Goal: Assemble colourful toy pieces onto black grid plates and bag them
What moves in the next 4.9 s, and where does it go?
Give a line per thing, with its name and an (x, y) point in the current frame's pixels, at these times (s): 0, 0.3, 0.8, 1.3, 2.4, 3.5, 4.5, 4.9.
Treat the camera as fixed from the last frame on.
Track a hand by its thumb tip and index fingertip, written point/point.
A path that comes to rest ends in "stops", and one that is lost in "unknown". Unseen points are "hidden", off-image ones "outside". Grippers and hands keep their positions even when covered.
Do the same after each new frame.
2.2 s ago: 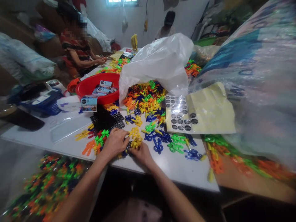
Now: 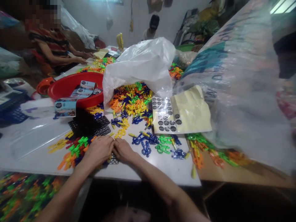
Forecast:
dark blue toy figure: (138, 140) (138, 140) (138, 140) (138, 139) (123, 162) hidden hidden hidden
orange toy figure: hidden hidden hidden hidden hidden (133, 141) (117, 145) hidden
left hand: (113, 141)/(112, 145) (113, 142)/(110, 147) (113, 141)/(111, 146) (122, 137)/(120, 137) (127, 155)/(124, 140) (120, 146)/(120, 137) (123, 142)/(120, 133) (118, 144)/(120, 140)
right hand: (113, 149)/(113, 146) (145, 130)/(143, 129) (137, 154)/(135, 153) (142, 150)/(140, 148) (120, 164)/(120, 158) (136, 153)/(134, 152) (117, 153)/(115, 150) (138, 131)/(134, 129)

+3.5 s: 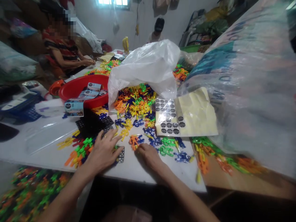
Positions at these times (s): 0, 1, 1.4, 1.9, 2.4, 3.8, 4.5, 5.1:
black grid plate with colourful toy pieces: (107, 154) (102, 155) (104, 155) (97, 158) (102, 155) (97, 158) (105, 150) (100, 155)
orange toy figure: (134, 142) (119, 147) hidden hidden hidden hidden hidden hidden
dark blue toy figure: hidden hidden hidden hidden (139, 126) (115, 147) (115, 142) hidden
left hand: (121, 147)/(122, 138) (124, 144)/(121, 134) (119, 145)/(122, 141) (119, 153)/(122, 145) (119, 146)/(121, 143) (118, 143)/(118, 133) stops
right hand: (137, 155)/(136, 154) (119, 154)/(116, 152) (139, 132)/(136, 131) (152, 113)/(149, 114) (135, 131)/(138, 134) (117, 149)/(116, 149) (116, 149)/(116, 146) unknown

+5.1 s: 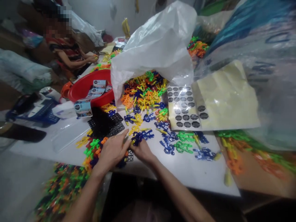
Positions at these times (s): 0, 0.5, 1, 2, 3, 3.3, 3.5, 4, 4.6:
black grid plate with colourful toy pieces: (112, 155) (108, 153) (106, 154) (105, 153) (101, 154) (100, 157) (101, 158) (102, 155) (98, 158)
yellow toy figure: hidden hidden hidden hidden (135, 119) (129, 120) (132, 140) (124, 147) (120, 154)
left hand: (130, 139)/(128, 129) (132, 143)/(128, 130) (131, 141)/(129, 132) (123, 137)/(123, 137) (123, 151)/(124, 138) (124, 149)/(122, 136) (122, 142)/(122, 134) (127, 146)/(123, 135) (123, 149)/(123, 140)

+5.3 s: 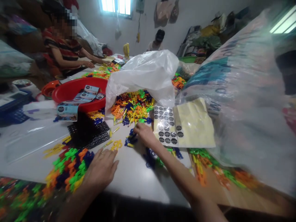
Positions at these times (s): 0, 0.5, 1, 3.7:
black grid plate with colourful toy pieces: (81, 170) (79, 173) (75, 175) hidden
green toy figure: hidden (124, 156) (114, 161) hidden
left hand: (114, 160)/(116, 153) (108, 160)/(112, 153) (116, 164)/(114, 149) (164, 115)/(159, 122)
right hand: (135, 136)/(134, 136) (129, 162)/(128, 155) (113, 167)/(110, 165) (163, 129)/(162, 132)

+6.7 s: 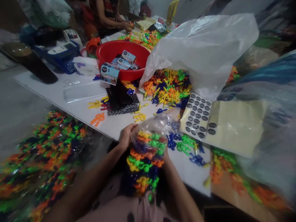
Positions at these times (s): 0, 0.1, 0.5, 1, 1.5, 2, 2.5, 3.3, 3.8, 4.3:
black grid plate with colourful toy pieces: (145, 163) (146, 163) (143, 165) (141, 162) (140, 161) (140, 159) (140, 160) (141, 160) (146, 149) (177, 128)
clear plastic packaging bag: (150, 149) (151, 149) (148, 155) (143, 155) (141, 154) (141, 152) (142, 153) (141, 155) (149, 149) (181, 122)

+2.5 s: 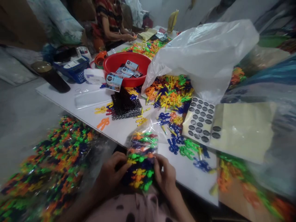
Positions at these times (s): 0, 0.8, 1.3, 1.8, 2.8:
black grid plate with colourful toy pieces: (141, 161) (142, 161) (144, 149) (169, 129) (139, 138)
clear plastic packaging bag: (142, 154) (142, 157) (146, 149) (172, 124) (133, 147)
left hand: (129, 163)/(128, 165) (118, 161)/(119, 163) (126, 141)/(123, 144) (159, 83)/(156, 87) (98, 175)/(98, 178)
right hand: (158, 160)/(155, 156) (158, 182)/(157, 189) (178, 153)/(179, 155) (220, 129)/(219, 134) (132, 182)/(136, 186)

